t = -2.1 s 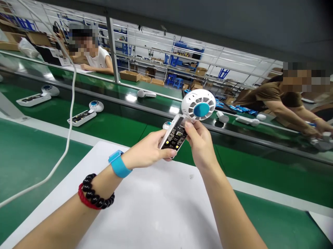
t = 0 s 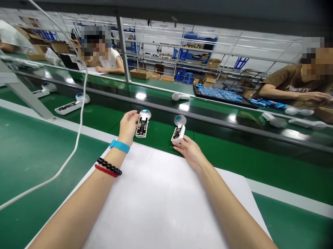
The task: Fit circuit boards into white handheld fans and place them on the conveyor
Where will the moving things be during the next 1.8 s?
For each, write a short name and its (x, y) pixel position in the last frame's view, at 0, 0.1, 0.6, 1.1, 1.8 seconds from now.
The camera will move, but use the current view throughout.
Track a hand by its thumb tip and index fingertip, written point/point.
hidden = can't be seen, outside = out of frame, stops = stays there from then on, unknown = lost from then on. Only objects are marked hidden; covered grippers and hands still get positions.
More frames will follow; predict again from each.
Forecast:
white handheld fan with blue center and exposed circuit board: (179, 131) (177, 129) (170, 126) stops
left hand: (137, 114)/(138, 112) (141, 119)/(141, 116) (171, 144)/(174, 133) (169, 149)/(177, 137) (169, 152)/(178, 140)
right hand: (178, 138)/(178, 136) (177, 139)/(178, 134) (174, 147)/(169, 142) (168, 152)/(165, 152) (166, 152)/(169, 156)

